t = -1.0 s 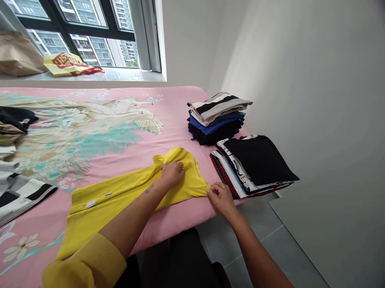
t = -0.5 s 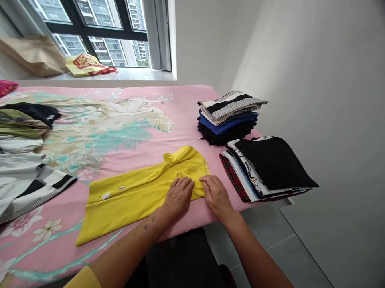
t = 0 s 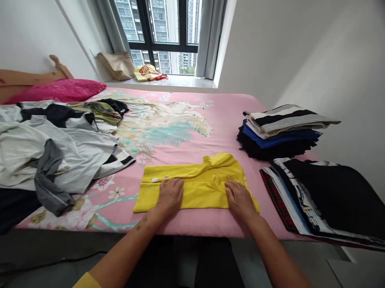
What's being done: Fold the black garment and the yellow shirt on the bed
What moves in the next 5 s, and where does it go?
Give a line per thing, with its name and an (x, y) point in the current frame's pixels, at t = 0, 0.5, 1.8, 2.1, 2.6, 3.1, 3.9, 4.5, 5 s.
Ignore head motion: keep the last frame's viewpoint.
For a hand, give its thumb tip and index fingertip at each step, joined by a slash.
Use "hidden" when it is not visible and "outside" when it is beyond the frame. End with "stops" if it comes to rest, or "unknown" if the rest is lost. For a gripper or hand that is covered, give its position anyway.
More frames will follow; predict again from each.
yellow shirt: (196, 186) (186, 187) (184, 189) (185, 189) (188, 187) stops
left hand: (183, 189)/(186, 183) (143, 188)/(143, 187) (145, 185)/(149, 184) (146, 186)/(152, 182) (181, 188)/(185, 180) (207, 161)/(207, 169) (220, 171)/(221, 171) (214, 189)/(222, 183) (216, 184)/(217, 172)
right hand: (226, 189)/(223, 183) (215, 181)/(213, 179) (215, 175)/(207, 170) (215, 174)/(212, 173) (217, 177)/(214, 176) (224, 182)/(220, 180) (213, 190)/(216, 178) (236, 174)/(231, 164) (245, 170)/(242, 172)

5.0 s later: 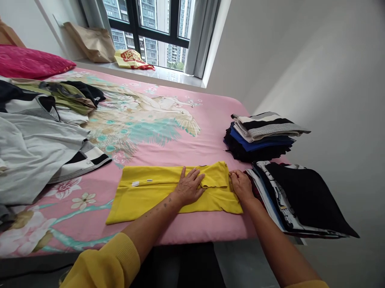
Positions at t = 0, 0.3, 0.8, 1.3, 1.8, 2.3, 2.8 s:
left hand: (205, 188)/(205, 175) (201, 188)/(205, 179) (204, 186)/(204, 174) (205, 184)/(207, 174) (204, 186)/(207, 177) (159, 185)/(162, 185) (157, 185)/(159, 186)
right hand: (233, 173)/(230, 175) (221, 167)/(225, 173) (219, 167)/(218, 167) (220, 167)/(220, 169) (222, 169)/(220, 165) (189, 185)/(189, 186) (188, 180)/(187, 179)

